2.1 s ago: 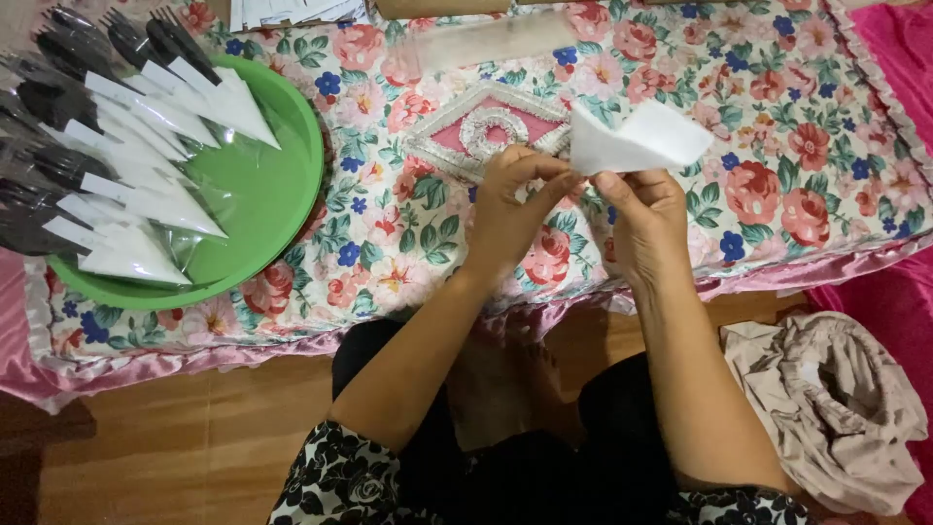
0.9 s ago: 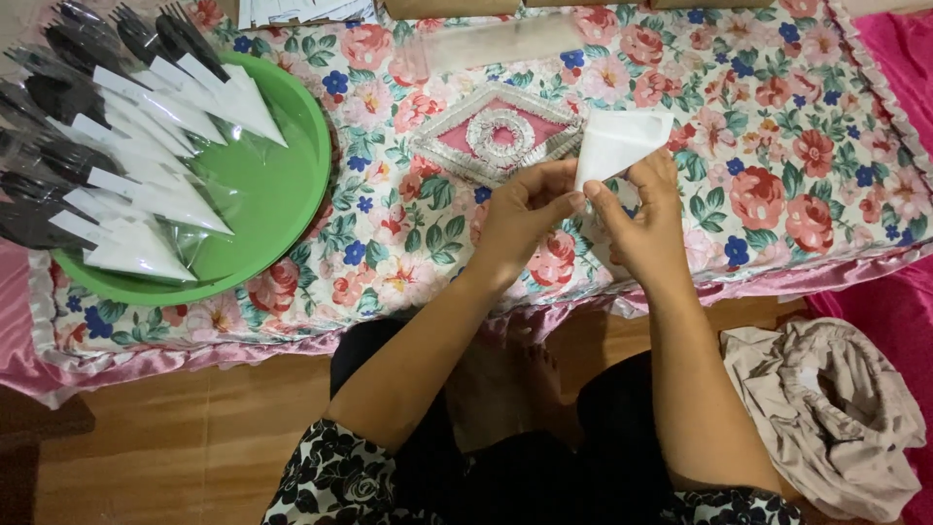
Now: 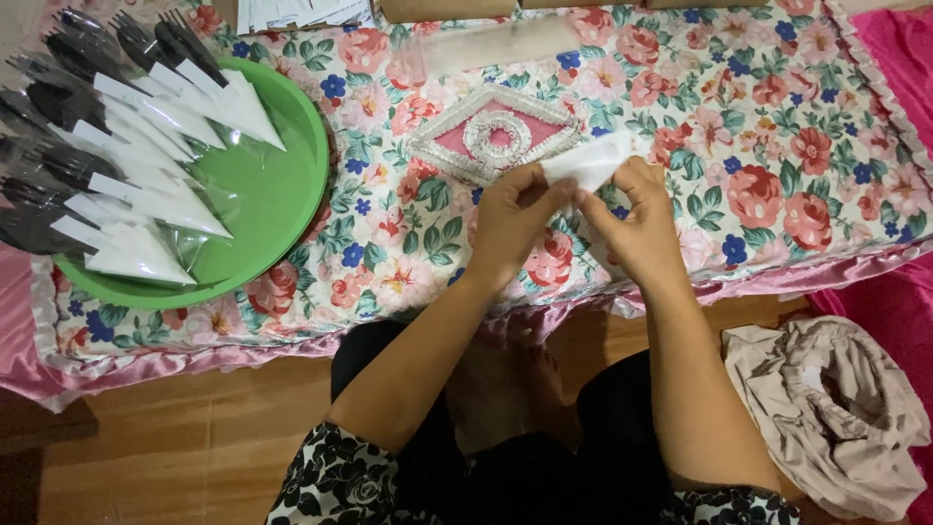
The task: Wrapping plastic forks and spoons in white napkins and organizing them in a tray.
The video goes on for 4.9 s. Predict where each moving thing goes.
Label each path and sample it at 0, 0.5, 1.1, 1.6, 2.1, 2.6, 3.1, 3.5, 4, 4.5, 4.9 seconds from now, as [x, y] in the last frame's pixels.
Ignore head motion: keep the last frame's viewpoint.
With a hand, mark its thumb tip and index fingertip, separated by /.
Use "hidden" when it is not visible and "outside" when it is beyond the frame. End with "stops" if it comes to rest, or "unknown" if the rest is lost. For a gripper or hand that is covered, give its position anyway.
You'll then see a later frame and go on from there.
white paper napkin: [589, 160] [555, 141] [546, 187] [533, 162] [541, 156] [547, 154] [545, 144] [561, 134] [568, 142] [595, 147] [599, 142]
left hand: [579, 182]/[572, 188] [557, 170]/[554, 180] [567, 245]/[591, 198] [559, 208]/[561, 187] [561, 194]/[556, 189] [557, 191]/[553, 194] [565, 183]/[557, 177] [557, 174]/[558, 176] [567, 172]/[566, 175] [566, 185]/[555, 177] [556, 174]/[551, 164]
right hand: [568, 196]/[579, 183] [562, 202]/[571, 204] [554, 245]/[553, 248] [546, 227]/[556, 227] [555, 205]/[561, 213] [556, 201]/[563, 213] [571, 192]/[574, 192] [574, 180]/[576, 180] [565, 183]/[580, 180] [568, 187]/[583, 172] [568, 185]/[583, 166]

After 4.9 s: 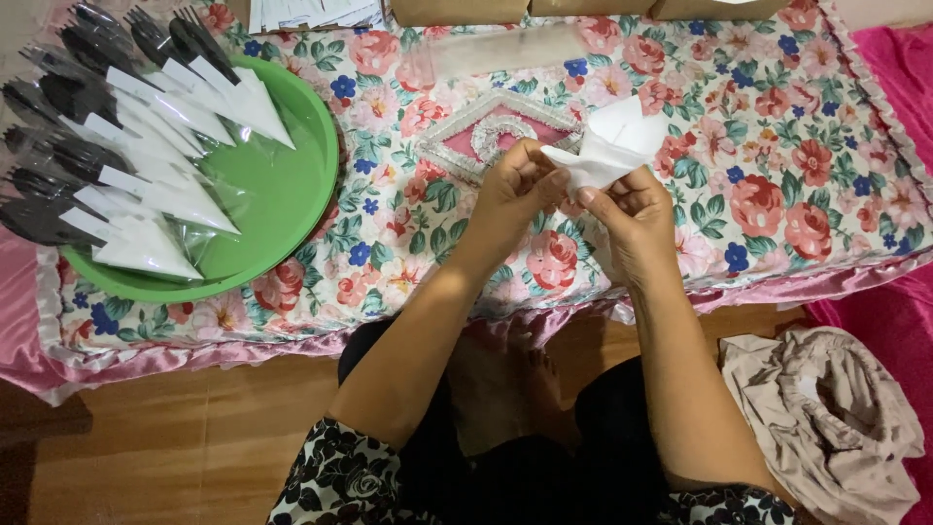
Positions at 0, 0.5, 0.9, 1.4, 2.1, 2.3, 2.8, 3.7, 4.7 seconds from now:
white paper napkin: [612, 146] [619, 151] [614, 153] [602, 167] [605, 163] [607, 164] [605, 163] [565, 123] [453, 29]
left hand: [569, 176]/[564, 167] [574, 179]/[564, 169] [576, 181]/[564, 173] [571, 172]/[568, 150] [584, 202]/[594, 186] [578, 195]/[595, 191] [593, 228]/[587, 175] [577, 146]/[581, 124] [490, 35]/[471, 50]
right hand: [579, 188]/[594, 169] [590, 186]/[597, 175] [607, 181]/[604, 178] [590, 194]/[598, 180] [590, 180]/[615, 153] [594, 173]/[605, 176] [591, 183]/[601, 180] [567, 141]/[577, 122] outside

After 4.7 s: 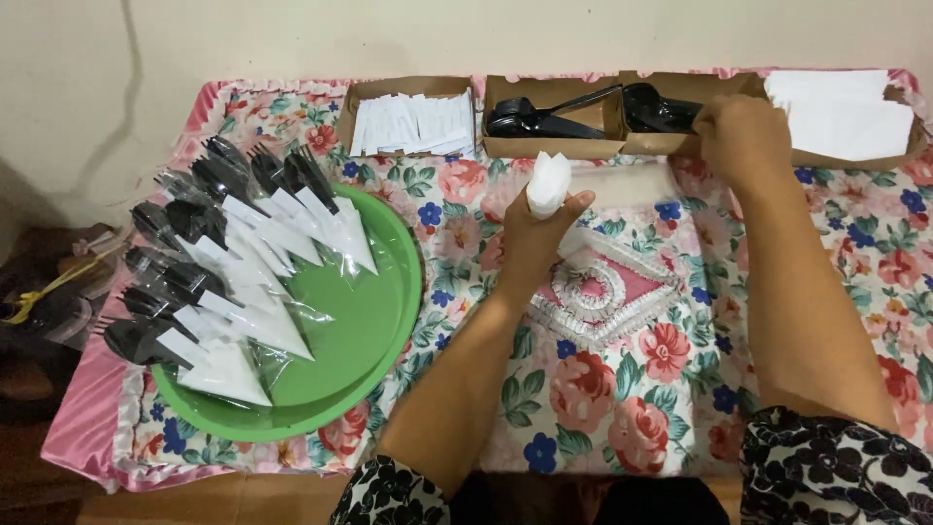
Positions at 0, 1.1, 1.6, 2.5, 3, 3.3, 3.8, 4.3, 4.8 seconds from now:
white paper napkin: [548, 185] [554, 188] [555, 190] [504, 182] [515, 181] [518, 182] [523, 184] [520, 185] [483, 180]
black plastic spoon: hidden [599, 94] [561, 152] [485, 145] [496, 142] [501, 142] [507, 145] [505, 142] [461, 143]
black plastic fork: hidden hidden hidden hidden [580, 88] [584, 92] [544, 117] [513, 150] [478, 144]
left hand: [587, 196]/[564, 204] [596, 200]/[574, 198] [595, 197]/[567, 208] [535, 174]/[524, 174] [550, 175]/[537, 183] [557, 180]/[539, 179] [564, 182]/[544, 171] [566, 180]/[541, 167] [512, 162]/[486, 158]
right hand: [709, 123]/[701, 130] [584, 130]/[591, 121] [571, 137]/[572, 144] [586, 102]/[570, 97] [581, 80]/[564, 68] [579, 84]/[579, 84] [548, 113]/[564, 100] [514, 160]/[518, 147] [513, 116]/[505, 114]

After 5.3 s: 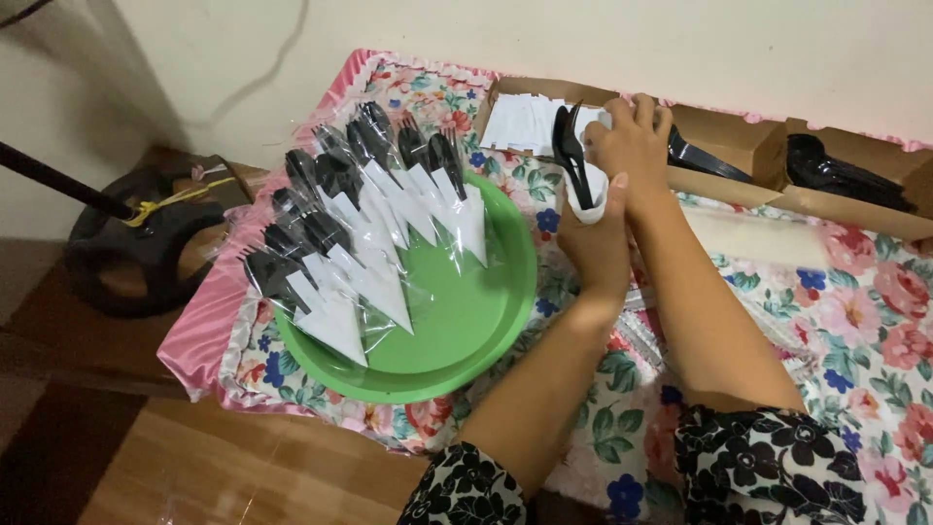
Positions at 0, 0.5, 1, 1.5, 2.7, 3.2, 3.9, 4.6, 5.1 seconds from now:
white paper napkin: [588, 195] [623, 203] [697, 235] [751, 280] [760, 279] [751, 242] [773, 252] [790, 263] [862, 253]
black plastic spoon: [567, 153] [611, 160] [716, 187] [775, 232] [766, 214] [719, 199] [743, 202] [762, 213] [882, 179]
black plastic fork: [577, 153] [623, 161] [731, 192] [791, 233] [787, 216] [734, 202] [757, 205] [783, 211] [909, 180]
white paper-wrapped toothpick: hidden [693, 129] [769, 267] [893, 252] [795, 245] [760, 208] [777, 222] [799, 231] [913, 209]
left hand: [621, 180]/[592, 170] [666, 191]/[638, 180] [766, 243]/[732, 246] [818, 316]/[785, 306] [831, 299]/[794, 292] [782, 263]/[786, 253] [858, 276]/[847, 274] [809, 278]/[792, 259] [735, 344]/[716, 307]
right hand: [597, 147]/[600, 138] [698, 163]/[711, 162] [796, 288]/[794, 269] outside [760, 279]/[783, 269] [754, 290]/[762, 259] [740, 281]/[744, 279] [760, 286]/[776, 296] [834, 259]/[838, 259]

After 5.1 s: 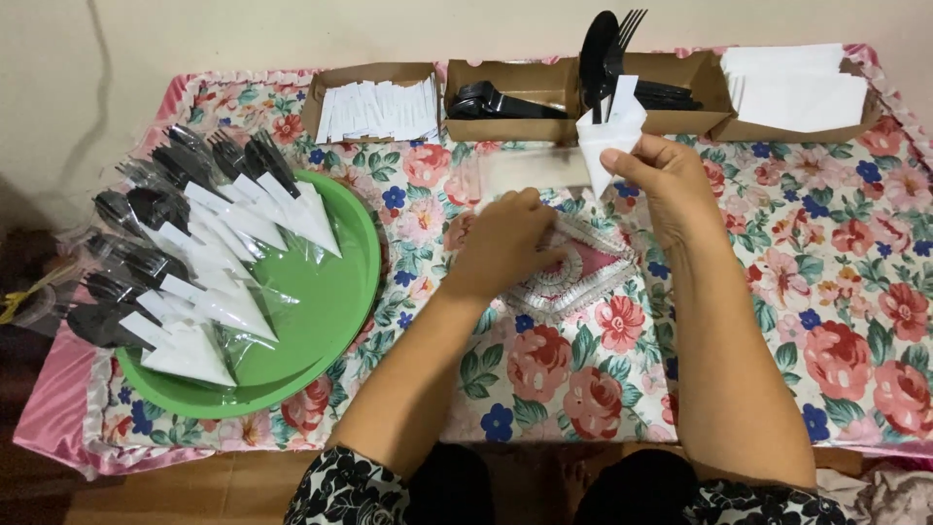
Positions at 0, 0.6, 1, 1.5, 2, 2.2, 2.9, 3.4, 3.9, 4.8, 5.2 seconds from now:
white paper napkin: [605, 147] [597, 149] [600, 151] [595, 157] [651, 115] [646, 119] [625, 124] [592, 147] [581, 160] [599, 200] [610, 194]
black plastic spoon: [595, 80] [580, 82] [585, 82] [577, 93] [692, 30] [686, 36] [659, 43] [596, 67] [584, 83] [604, 123] [613, 111]
black plastic fork: [612, 76] [594, 76] [602, 75] [596, 84] [713, 30] [707, 36] [684, 46] [616, 68] [607, 79] [623, 123] [631, 115]
white paper-wrapped toothpick: [624, 99] [607, 102] [618, 101] [612, 109] [702, 63] [697, 67] [677, 75] [621, 96] [607, 118] [619, 162] [627, 157]
clear plastic sleeve: hidden [531, 177] [536, 168] [523, 197] [582, 226] [583, 231] [587, 236] [585, 238] [580, 243] [575, 256] [577, 261]
left hand: [568, 259]/[548, 231] [583, 223]/[596, 212] [534, 171]/[547, 182] [531, 174]/[531, 176] [579, 217]/[594, 180] [583, 223]/[597, 181] [584, 220]/[596, 176] [575, 206]/[581, 175] [574, 197]/[576, 178] [589, 216]/[592, 201] [604, 241]/[610, 201]
right hand: [586, 158]/[594, 158] [597, 163]/[593, 156] [597, 176]/[594, 147] [590, 180]/[583, 154] [650, 123]/[638, 110] [645, 125]/[631, 113] [625, 132]/[622, 106] [588, 160]/[586, 135] [586, 164]/[588, 137] [618, 142]/[617, 128] [628, 138]/[622, 125]

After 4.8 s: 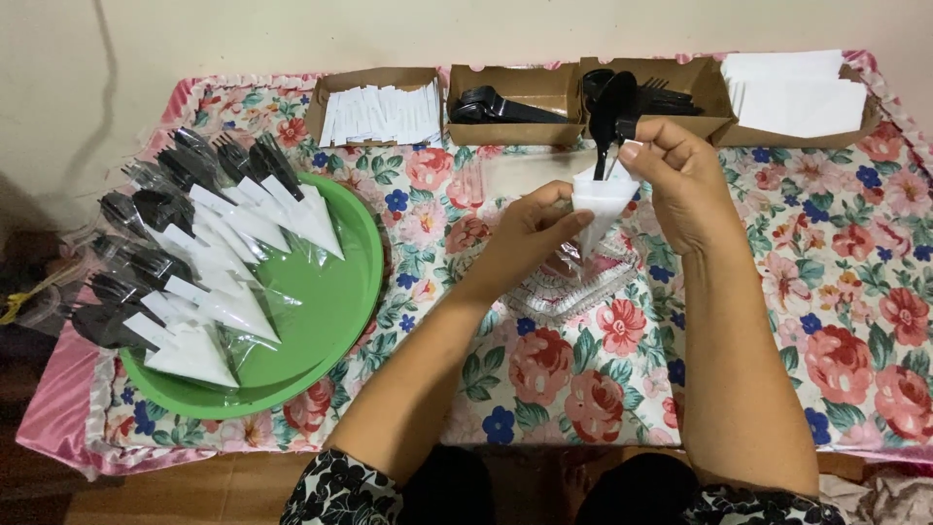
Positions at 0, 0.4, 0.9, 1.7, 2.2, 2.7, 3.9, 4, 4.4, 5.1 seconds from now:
white paper napkin: [601, 204] [612, 198] [598, 184] [619, 217] [617, 209] [616, 201] [589, 217] [589, 215] [576, 217] [568, 234]
black plastic spoon: [606, 128] [615, 116] [606, 102] [648, 144] [651, 142] [660, 135] [618, 152] [616, 154] [595, 154] [576, 174]
black plastic fork: [625, 128] [633, 120] [623, 111] [667, 143] [669, 139] [678, 135] [636, 147] [633, 149] [618, 161] [600, 179]
white paper-wrapped toothpick: [621, 166] [629, 161] [625, 144] [657, 180] [654, 177] [657, 171] [621, 189] [617, 187] [603, 192] [590, 209]
clear plastic sleeve: [577, 260] [579, 265] [567, 269] [571, 281] [569, 275] [566, 274] [563, 292] [563, 292] [558, 285] [552, 289]
left hand: [591, 219]/[594, 205] [606, 245]/[612, 205] [594, 225]/[605, 199] [603, 249]/[616, 226] [606, 240]/[621, 221] [605, 250]/[612, 205] [607, 245]/[610, 232] [602, 242]/[607, 233] [598, 243]/[594, 229] [601, 235]/[598, 208]
right hand: [620, 147]/[619, 132] [630, 143]/[624, 130] [643, 130]/[631, 126] [655, 118]/[668, 113] [660, 112]/[675, 115] [673, 105]/[689, 106] [631, 130]/[642, 123] [627, 128]/[636, 122] [625, 130]/[623, 125] [602, 143]/[601, 141]

